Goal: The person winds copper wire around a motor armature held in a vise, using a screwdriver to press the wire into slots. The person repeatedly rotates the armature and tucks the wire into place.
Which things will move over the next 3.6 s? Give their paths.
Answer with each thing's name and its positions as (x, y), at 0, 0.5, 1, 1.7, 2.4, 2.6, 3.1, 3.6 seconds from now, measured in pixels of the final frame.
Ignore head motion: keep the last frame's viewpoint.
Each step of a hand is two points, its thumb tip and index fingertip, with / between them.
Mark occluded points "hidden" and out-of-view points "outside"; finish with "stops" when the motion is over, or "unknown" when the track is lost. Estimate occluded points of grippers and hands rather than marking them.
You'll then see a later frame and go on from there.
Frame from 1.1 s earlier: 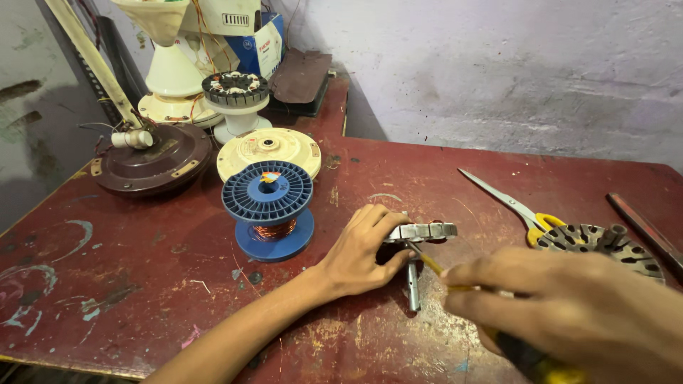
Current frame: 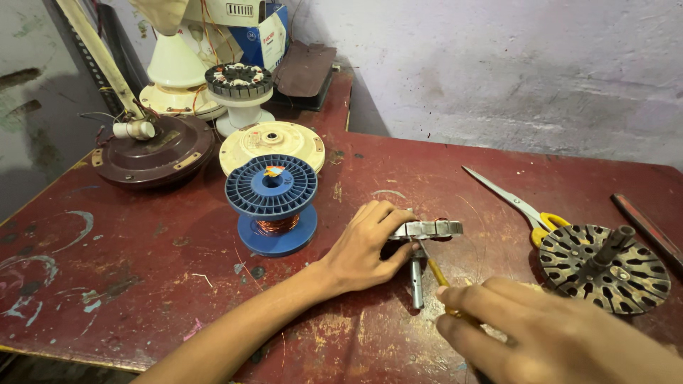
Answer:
yellow and black screwdriver: (454, 305) (503, 300) (497, 306) (522, 271) (539, 276) (375, 301) (544, 299) (438, 305)
right hand: (489, 359)/(457, 326) (485, 311)/(458, 294) (485, 330)/(460, 299) (488, 297)/(459, 287) (493, 299)/(480, 298) (408, 301)/(373, 291) (528, 300)/(499, 315) (446, 299)/(418, 299)

